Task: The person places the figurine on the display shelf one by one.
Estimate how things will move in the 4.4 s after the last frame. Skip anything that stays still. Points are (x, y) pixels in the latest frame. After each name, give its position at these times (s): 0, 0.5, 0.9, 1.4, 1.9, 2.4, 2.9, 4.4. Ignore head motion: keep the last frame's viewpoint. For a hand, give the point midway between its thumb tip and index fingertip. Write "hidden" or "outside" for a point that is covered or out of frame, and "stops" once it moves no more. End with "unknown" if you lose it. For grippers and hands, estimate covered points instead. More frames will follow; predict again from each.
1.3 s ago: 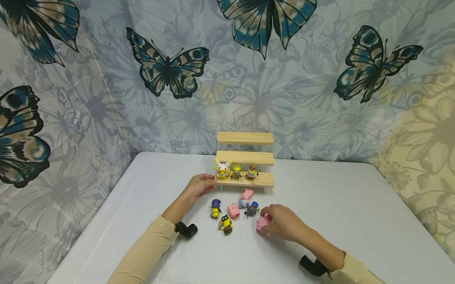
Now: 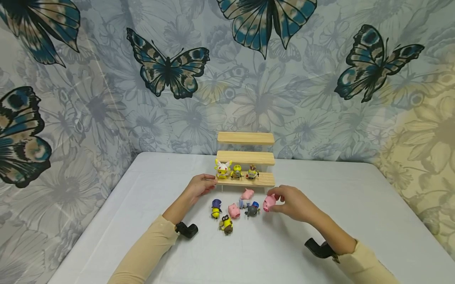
pink pig figurine: (269, 203) (270, 195) (270, 187) (270, 178) stops
right hand: (274, 205) (276, 196) (276, 188) (276, 178) (274, 175) (277, 173) (276, 177) (256, 215)

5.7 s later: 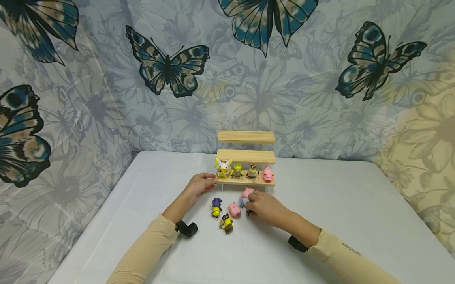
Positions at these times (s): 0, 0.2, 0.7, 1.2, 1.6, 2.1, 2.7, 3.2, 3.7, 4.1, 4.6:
dark gray Kuromi figurine: (250, 212) (250, 212) (250, 210) (252, 208) (254, 208) (254, 204) (250, 198) (248, 184) (250, 160) (238, 153) (234, 150)
right hand: (256, 214) (256, 214) (257, 212) (257, 211) (259, 210) (260, 205) (260, 195) (257, 181) (259, 155) (246, 148) (241, 145)

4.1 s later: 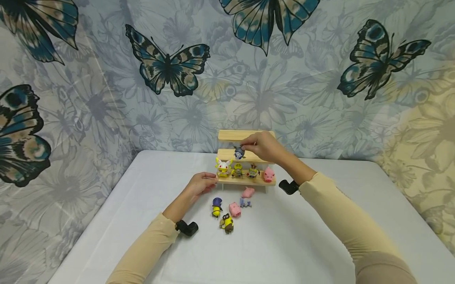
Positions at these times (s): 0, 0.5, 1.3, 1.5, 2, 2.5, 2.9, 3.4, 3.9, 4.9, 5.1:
dark gray Kuromi figurine: (239, 153) (235, 150) (227, 151) stops
right hand: (246, 147) (241, 144) (234, 143) (233, 142) (243, 142) (247, 153) (247, 171) (242, 189) (238, 204) (237, 214) (237, 214)

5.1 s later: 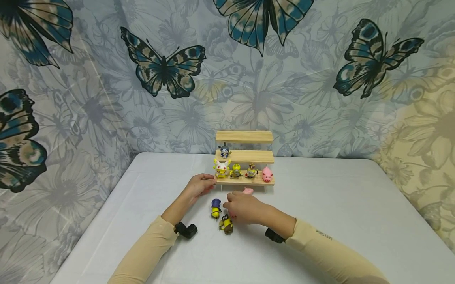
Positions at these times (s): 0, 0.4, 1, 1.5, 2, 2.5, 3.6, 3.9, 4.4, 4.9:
pink pig figurine: (233, 216) (233, 215) (233, 215) (233, 214) (235, 212) (238, 209) (240, 195) (241, 186) (245, 174) (248, 160)
right hand: (236, 214) (238, 214) (237, 214) (240, 214) (241, 212) (242, 210) (239, 198) (242, 188) (247, 176) (250, 162)

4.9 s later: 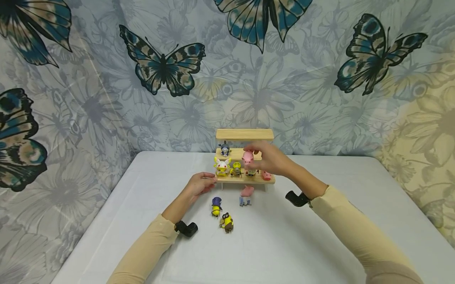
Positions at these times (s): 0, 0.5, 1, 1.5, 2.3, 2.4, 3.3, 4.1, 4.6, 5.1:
pink pig figurine: (248, 159) (246, 153) (242, 151) stops
right hand: (250, 160) (248, 155) (244, 153) (241, 152) (251, 154) (251, 158) (250, 193) (251, 203) stops

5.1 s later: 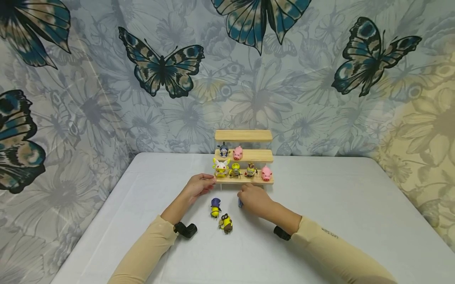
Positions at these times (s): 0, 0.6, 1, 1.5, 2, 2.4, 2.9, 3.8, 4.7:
light blue figurine: (241, 203) (244, 203) (245, 198) (244, 190) (246, 182) (252, 171) (256, 160) (255, 150) (250, 152)
right hand: (249, 202) (250, 204) (250, 202) (249, 194) (251, 187) (259, 174) (263, 164) (261, 152) (255, 153)

